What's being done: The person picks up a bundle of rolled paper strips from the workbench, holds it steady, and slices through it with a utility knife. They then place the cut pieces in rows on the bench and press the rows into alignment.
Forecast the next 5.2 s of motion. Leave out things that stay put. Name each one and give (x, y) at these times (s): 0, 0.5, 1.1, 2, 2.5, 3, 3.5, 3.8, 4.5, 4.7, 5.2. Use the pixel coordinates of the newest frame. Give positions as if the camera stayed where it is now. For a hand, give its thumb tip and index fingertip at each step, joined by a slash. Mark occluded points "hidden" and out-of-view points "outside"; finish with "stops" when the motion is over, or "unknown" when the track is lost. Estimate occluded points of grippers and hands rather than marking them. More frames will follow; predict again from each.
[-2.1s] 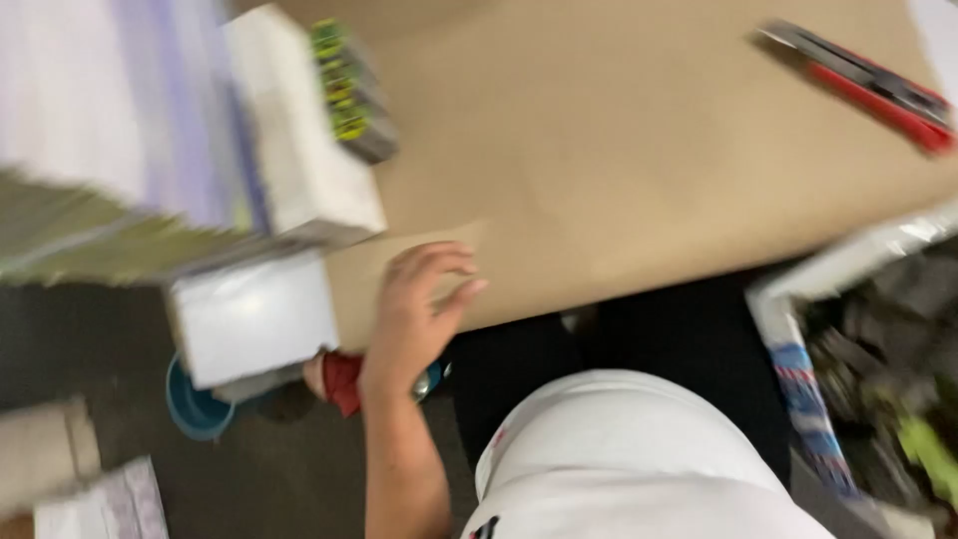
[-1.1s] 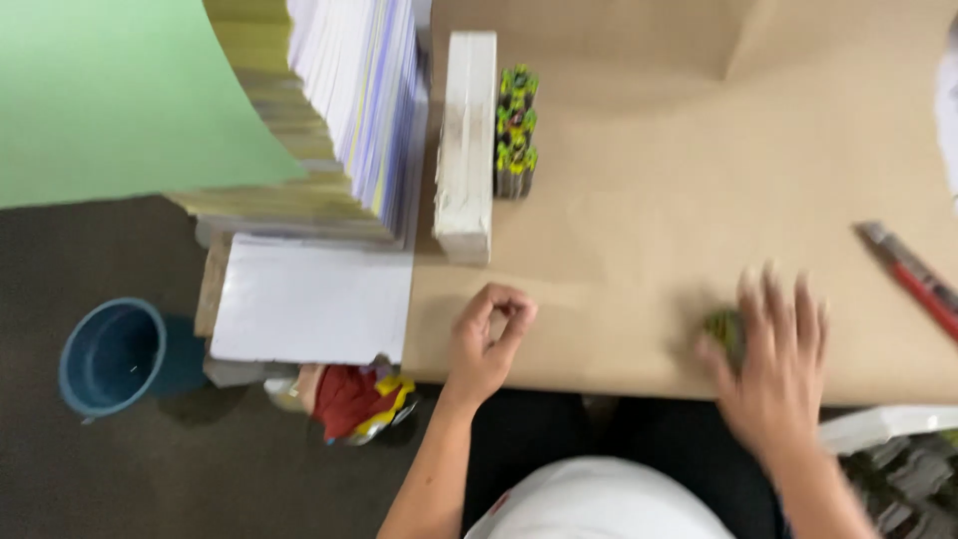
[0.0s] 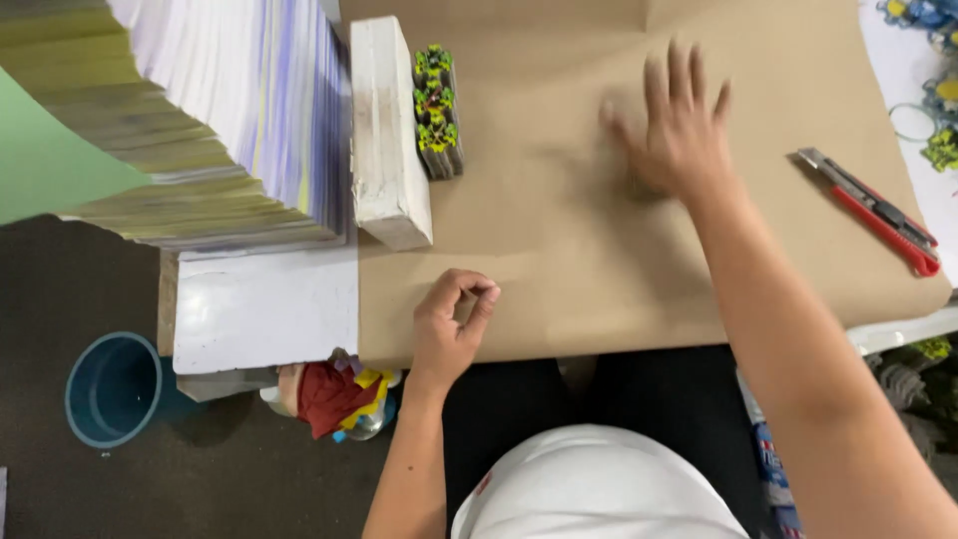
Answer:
grey paper bundle with green-yellow end: (650, 184) (667, 266) (627, 318) (595, 311) (608, 309) (607, 327) (605, 323) (607, 316) (604, 312) (611, 324) (607, 316)
left hand: (495, 287)/(486, 286) (544, 299)/(534, 281) (604, 347)/(607, 289) (586, 333)/(580, 285) (589, 333)/(593, 278) (585, 350)/(588, 301) (600, 344)/(594, 303) (597, 338)/(587, 296) (594, 349)/(590, 295) (599, 352)/(598, 297) (602, 347)/(595, 287)
right hand: (607, 109)/(653, 49) (665, 308)/(691, 245) (638, 349)/(644, 290) (601, 332)/(602, 286) (621, 331)/(622, 279) (618, 345)/(614, 292) (610, 343)/(612, 302) (613, 341)/(616, 296) (620, 337)/(614, 287) (624, 338)/(616, 290) (618, 341)/(616, 281)

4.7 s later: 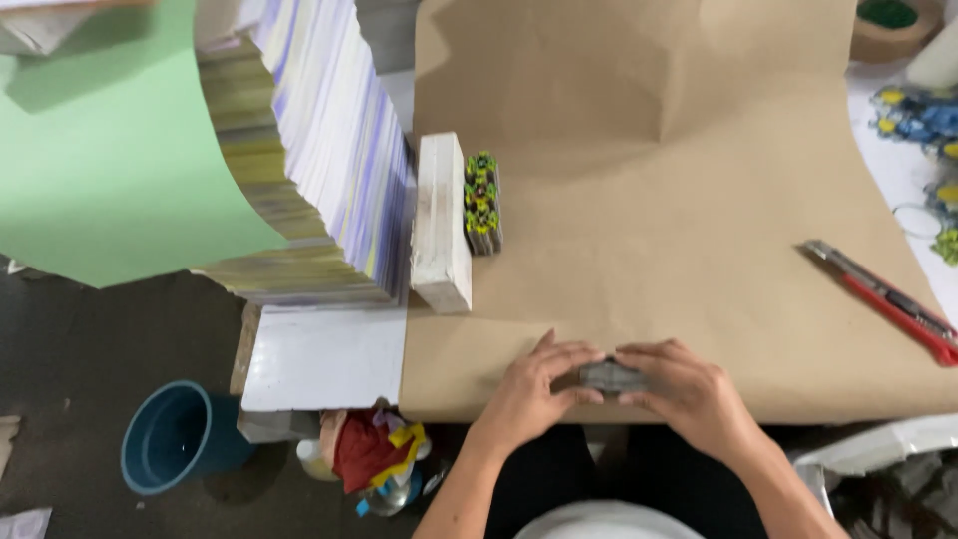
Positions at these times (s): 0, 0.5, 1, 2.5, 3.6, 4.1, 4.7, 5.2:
grey paper bundle with green-yellow end: (612, 376) (610, 369) (602, 369) (612, 372) (608, 364) (612, 363) (613, 354) (613, 354)
left hand: (601, 398)/(600, 350) (604, 396)/(600, 344) (594, 390)/(587, 353) (601, 399)/(593, 361) (601, 386)/(600, 345) (606, 397)/(607, 350) (608, 383)/(608, 344) (607, 381)/(605, 329)
right hand: (624, 391)/(618, 348) (620, 393)/(617, 339) (614, 395)/(615, 351) (619, 395)/(651, 351) (627, 386)/(627, 346) (630, 386)/(630, 341) (619, 372)/(628, 336) (618, 379)/(624, 334)

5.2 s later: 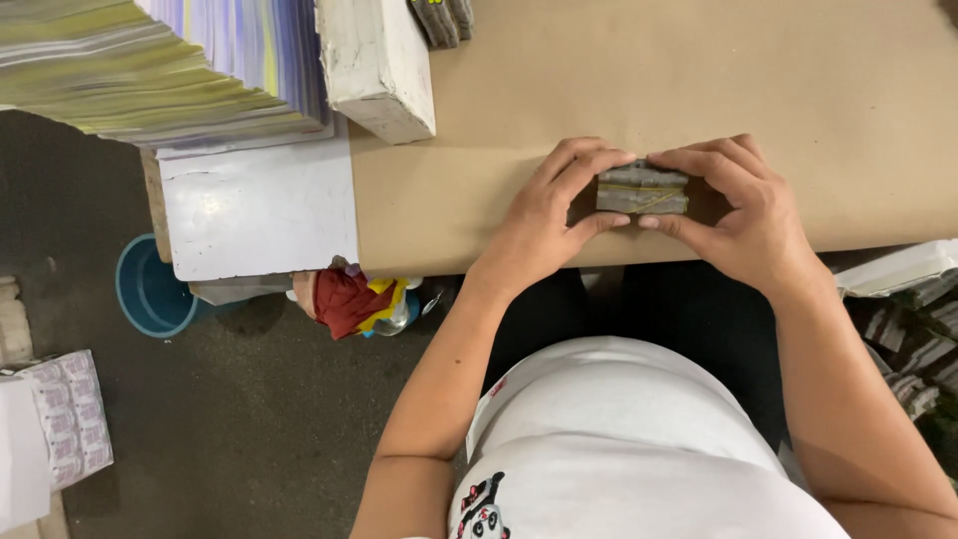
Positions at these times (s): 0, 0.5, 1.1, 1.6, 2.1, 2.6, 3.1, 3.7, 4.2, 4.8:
grey paper bundle with green-yellow end: (642, 190) (642, 197) (642, 193) (643, 195) (635, 209) (627, 214) (626, 218) (655, 190) (595, 111) (607, 149)
left hand: (630, 228)/(632, 155) (629, 237)/(619, 176) (627, 238)/(630, 159) (625, 235)/(631, 158) (615, 247)/(616, 182) (606, 250)/(611, 190) (600, 249)/(609, 196) (640, 251)/(624, 157) (495, 170)/(493, 153) (487, 178)/(493, 160)
right hand: (645, 224)/(660, 159) (646, 229)/(659, 169) (671, 177)/(672, 163) (718, 193)/(735, 181) (650, 234)/(658, 176) (641, 238)/(651, 188) (626, 228)/(634, 196) (668, 209)/(676, 149) (566, 97)/(616, 2) (570, 117)/(607, 35)

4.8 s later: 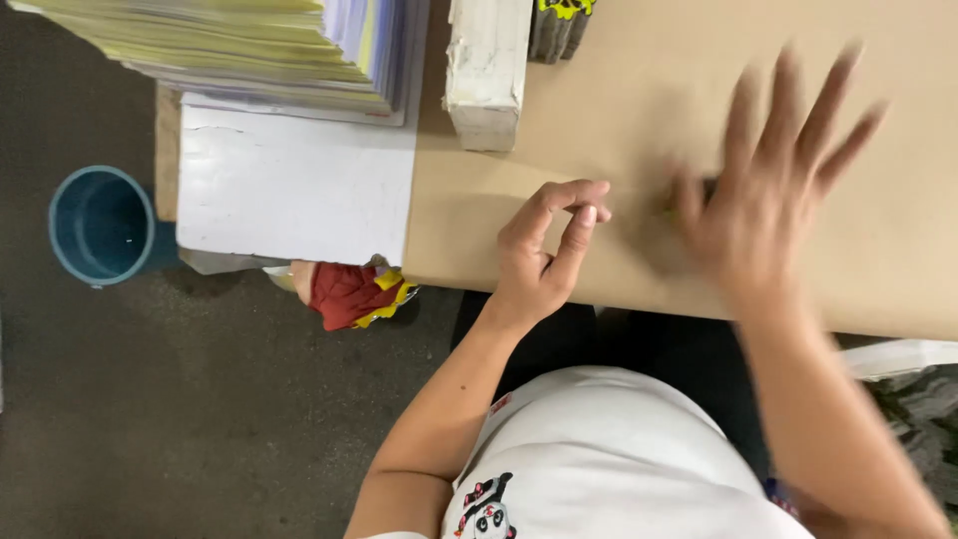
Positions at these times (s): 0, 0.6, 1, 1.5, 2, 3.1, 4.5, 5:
grey paper bundle with green-yellow end: (707, 195) (770, 240) (747, 169) (815, 270) (760, 140) (812, 248) (726, 267) (572, 95)
left hand: (589, 207)/(601, 190) (600, 207)/(610, 189) (609, 207)/(621, 190) (619, 212)/(633, 205) (620, 194)/(632, 184) (765, 271)/(773, 201) (725, 295)/(714, 190) (567, 254)/(522, 209)
right hand: (674, 154)/(736, 79) (733, 230)/(774, 191) (712, 127)/(786, 39) (728, 310)/(816, 234) (741, 65)/outside (786, 273)/(824, 218) (702, 280)/(747, 216) (555, 136)/(599, 71)

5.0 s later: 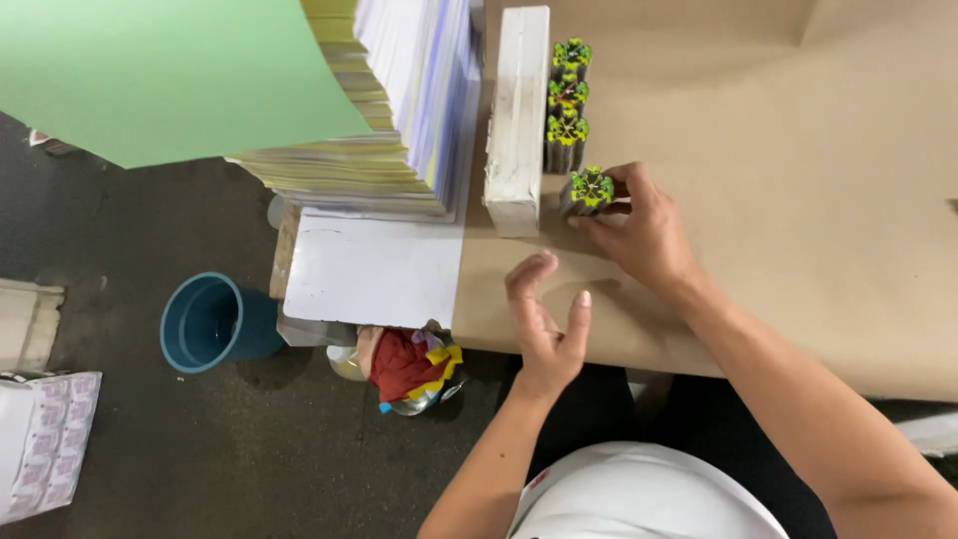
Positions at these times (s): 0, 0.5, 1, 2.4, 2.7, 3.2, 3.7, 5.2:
grey paper bundle with green-yellow end: (588, 193) (570, 185) (569, 182) (574, 185) (586, 176) stops
grey paper bundle with green-yellow end: hidden hidden hidden hidden hidden outside outside (712, 301)
left hand: (586, 298)/(553, 261) (600, 315)/(578, 288) (600, 312)/(581, 284) (609, 311)/(597, 289) (604, 311)/(596, 291) (584, 305)/(582, 303) (676, 327)/(676, 316) (692, 335)/(691, 277)
right hand: (578, 221)/(608, 181) (562, 211)/(589, 172) (560, 215)/(592, 167) (574, 219)/(594, 172) (615, 231)/(633, 191) outside outside (715, 335)/(736, 279)

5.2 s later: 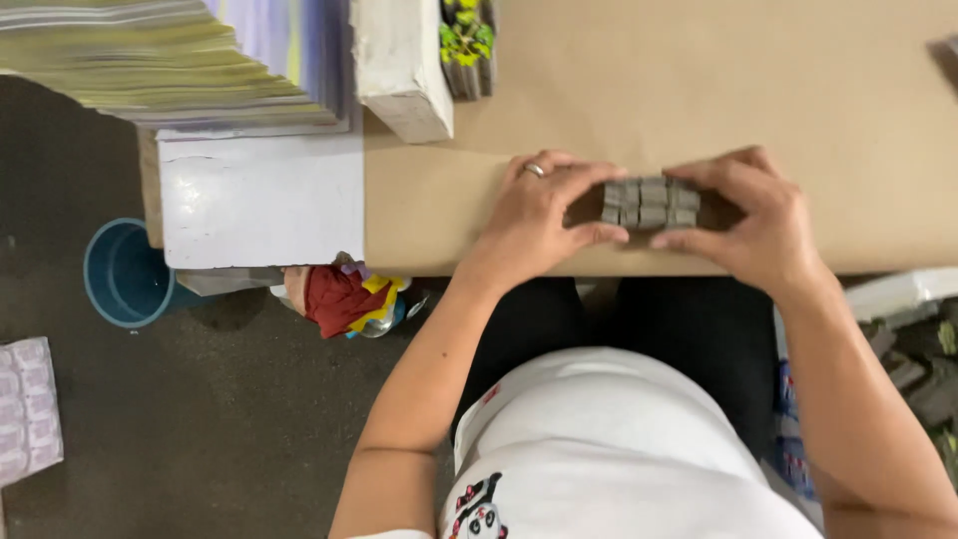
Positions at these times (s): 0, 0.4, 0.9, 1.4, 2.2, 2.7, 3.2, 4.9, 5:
grey paper bundle with green-yellow end: (651, 204) (650, 200) (657, 210) (653, 194) (652, 217) (656, 194) (657, 199) hidden (624, 105)
left hand: (627, 251)/(621, 180) (626, 244)/(619, 171) (635, 237)/(629, 171) (644, 240)/(647, 163) (644, 231)/(646, 180) (634, 232)/(646, 152) (638, 235)/(643, 159) (501, 157)/(520, 124) (489, 166)/(510, 137)
right hand: (655, 245)/(676, 173) (652, 241)/(671, 174) (654, 238)/(670, 172) (655, 224)/(675, 159) (648, 237)/(667, 182) (657, 227)/(683, 155) (666, 235)/(687, 162) unknown

